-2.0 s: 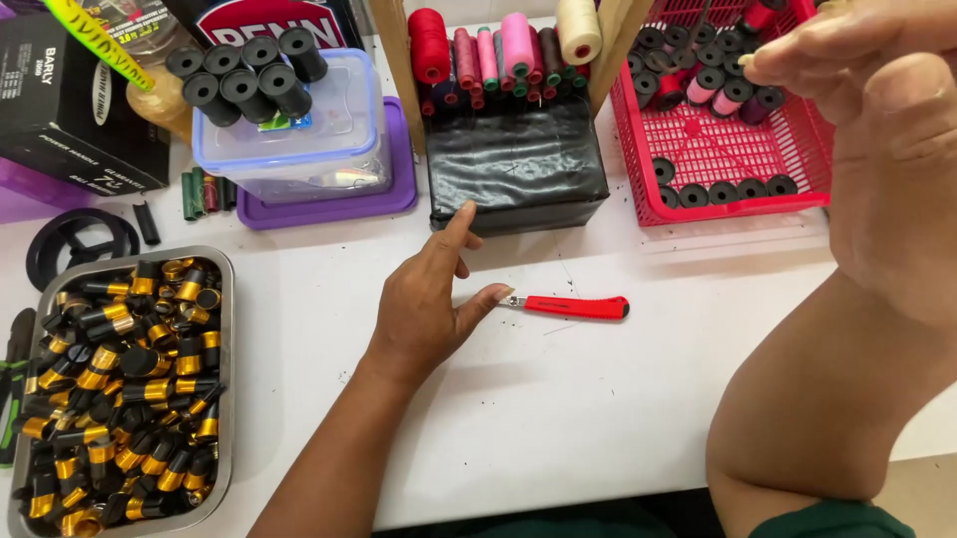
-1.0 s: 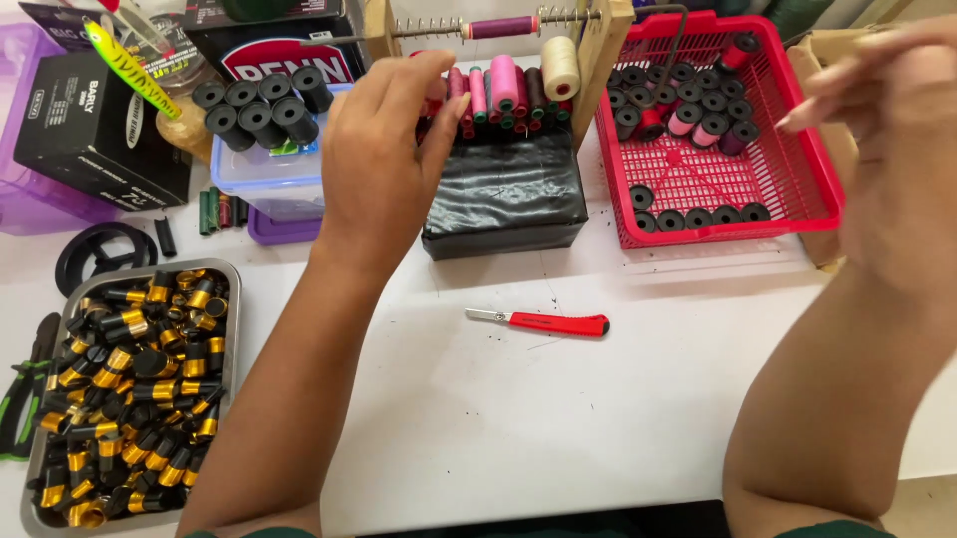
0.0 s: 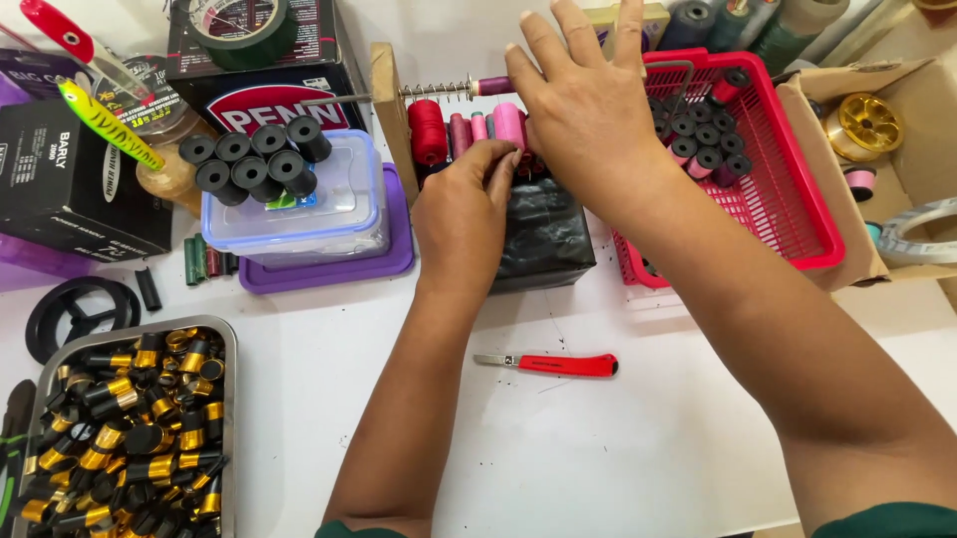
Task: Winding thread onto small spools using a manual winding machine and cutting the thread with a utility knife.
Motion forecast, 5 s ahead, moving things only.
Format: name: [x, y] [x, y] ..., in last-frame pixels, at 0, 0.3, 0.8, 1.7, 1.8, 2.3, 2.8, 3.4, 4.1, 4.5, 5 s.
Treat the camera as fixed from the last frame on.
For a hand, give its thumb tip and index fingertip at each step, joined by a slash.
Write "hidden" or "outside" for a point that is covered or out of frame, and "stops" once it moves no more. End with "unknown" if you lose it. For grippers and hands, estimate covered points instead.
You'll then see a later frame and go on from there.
purple thread spool: [495, 87] [498, 85] [497, 86] [496, 85] [499, 83] [494, 84] [492, 85] [503, 82] [518, 76] stops
left hand: [514, 156]/[516, 155] [510, 153]/[511, 153] [509, 154]/[511, 153] [509, 156]/[512, 155] [509, 155]/[511, 154] [510, 153]/[512, 152] [506, 153]/[506, 152] [503, 154]/[501, 152] [502, 116]/[497, 60] [501, 99]/[482, 81] [489, 115]/[480, 70]
right hand: [530, 92]/[521, 54] [533, 113]/[511, 19] [543, 135]/[516, 41] [532, 140]/[522, 31] [533, 137]/[511, 8] [539, 155]/[518, 33] [548, 170]/[517, 54] [542, 145]/[516, 13] [672, 63]/[661, 58] [668, 60]/[662, 72] [729, 59]/[724, 63]

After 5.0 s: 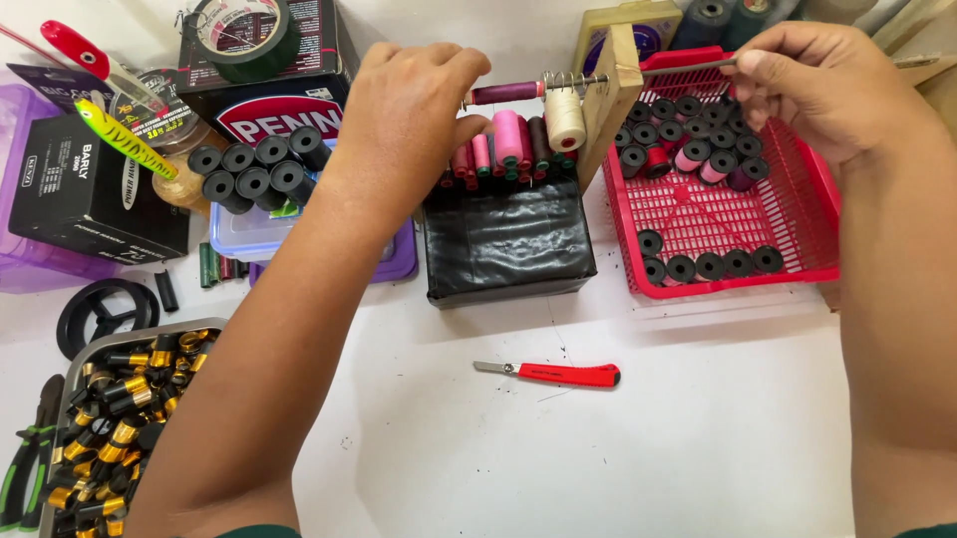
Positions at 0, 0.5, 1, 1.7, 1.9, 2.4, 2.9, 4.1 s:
metal crank rod: [680, 69] [689, 66] [700, 65] [713, 65] [715, 65] [719, 68] [715, 63] hidden
metal coil spring: hidden [448, 98] [445, 100] [445, 96] [444, 97] [451, 94] hidden [510, 239]
metal washer: hidden [461, 96] [459, 98] [459, 94] [457, 95] [458, 93] hidden [553, 231]
left hand: [486, 125]/[474, 80] [478, 113]/[459, 86] [471, 119]/[458, 94] [474, 116]/[465, 85] [473, 119]/[463, 86] [469, 106]/[448, 93] [541, 260]/[542, 230] [490, 276]/[472, 235]
right hand: [740, 62]/[735, 66] [763, 61]/[759, 60] [788, 56]/[778, 54] [838, 53]/[826, 57] [843, 50]/[829, 57] [840, 55]/[828, 62] [856, 42]/[827, 48] [575, 281]/[575, 274]

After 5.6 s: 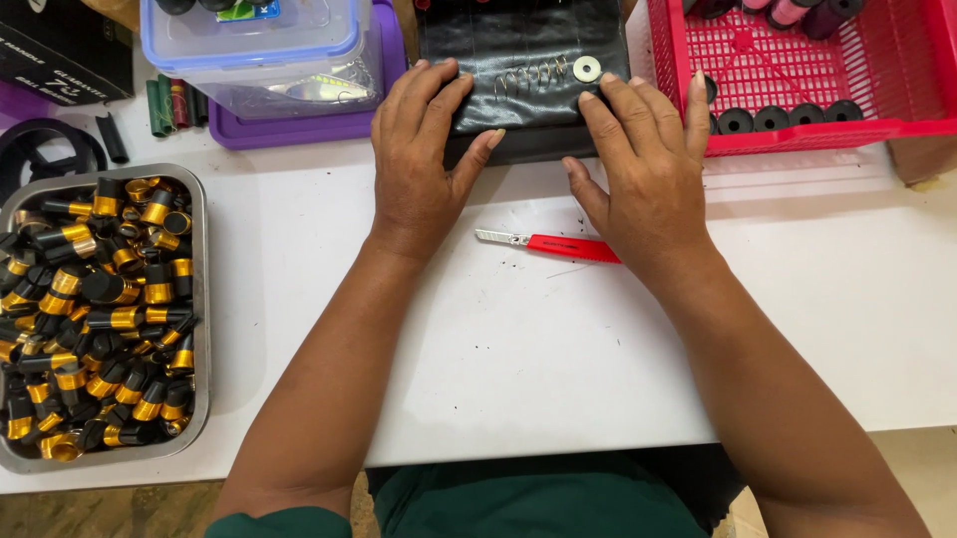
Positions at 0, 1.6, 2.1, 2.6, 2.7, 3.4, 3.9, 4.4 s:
purple thread spool: hidden hidden hidden hidden [536, 110] [558, 197] [573, 244] [553, 229]
right hand: [566, 154]/[584, 99] outside unknown

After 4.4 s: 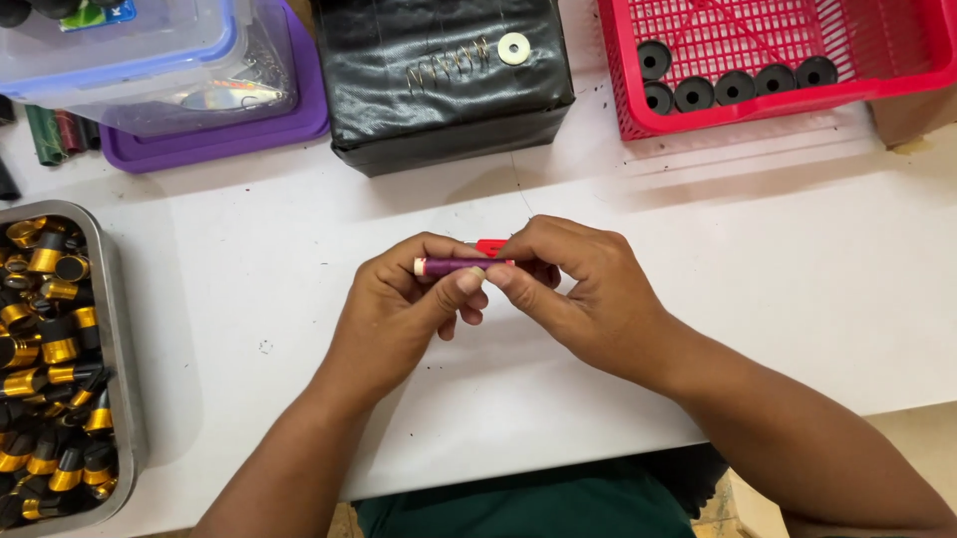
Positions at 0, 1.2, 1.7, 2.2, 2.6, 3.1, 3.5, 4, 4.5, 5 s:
purple thread spool: [456, 267] [424, 240] [425, 253] [399, 258] [337, 169] hidden hidden hidden hidden hidden
blue thread spool: hidden hidden hidden hidden hidden hidden hidden hidden outside [492, 124]
left hand: [477, 274]/[486, 267] [446, 251]/[441, 230] [447, 265]/[445, 240] [428, 271]/[422, 243] [358, 162]/[326, 170] outside outside outside unknown
right hand: [496, 272]/[500, 282] [503, 215]/[505, 222] unknown

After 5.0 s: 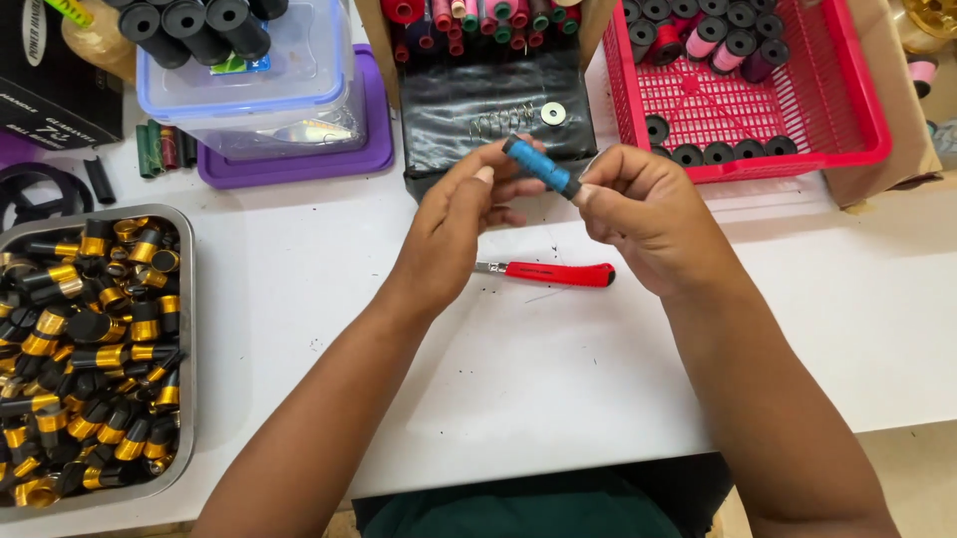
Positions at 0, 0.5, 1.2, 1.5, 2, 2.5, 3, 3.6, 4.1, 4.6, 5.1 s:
blue thread spool: [540, 166] [513, 209] [533, 202] [540, 194] [538, 176] outside outside outside outside stops
left hand: [490, 170]/[532, 141] [518, 224]/[516, 204] [531, 250]/[531, 245] [527, 279]/[527, 269] [538, 171]/[524, 155] outside outside outside [549, 126]/[544, 118] [530, 110]/[542, 127] [550, 126]/[539, 106]
right hand: [579, 196]/[593, 196] [552, 246]/[541, 196] [561, 224]/[559, 195] [569, 216]/[569, 187] [558, 198]/[553, 176] [715, 11]/outside outside outside outside outside outside

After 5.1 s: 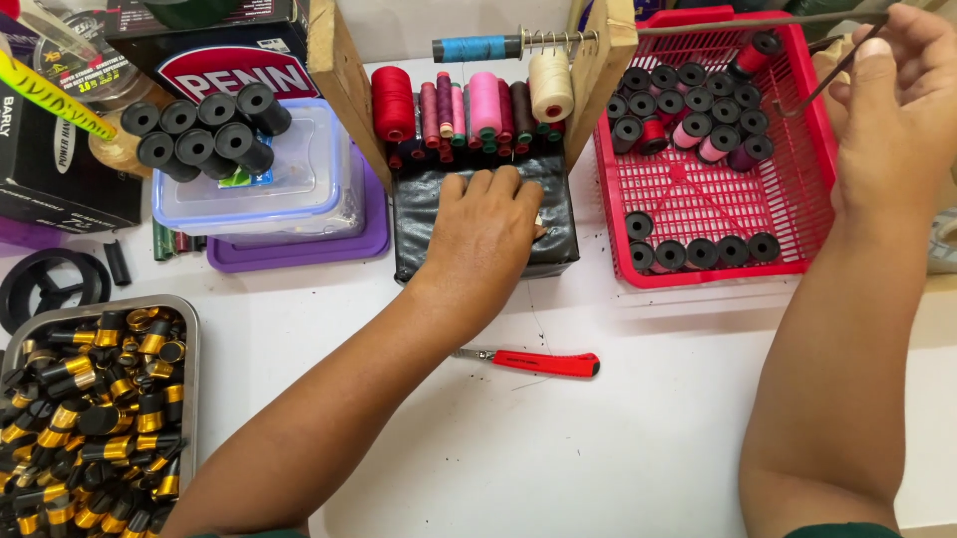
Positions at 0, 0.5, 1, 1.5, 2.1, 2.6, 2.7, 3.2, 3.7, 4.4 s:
metal crank rod: [718, 24] [716, 23] [717, 24] [711, 22] [722, 22] [707, 22] [703, 26] [808, 94] [817, 82] [816, 83]
right hand: [879, 45]/[891, 13] [881, 45]/[891, 13] [872, 46]/[871, 24] [870, 46]/[875, 18] [872, 50]/[886, 13] [868, 53]/[853, 46] [865, 54]/[845, 52] [852, 60]/[842, 48] [874, 43]/[844, 50] [873, 36]/[848, 57]

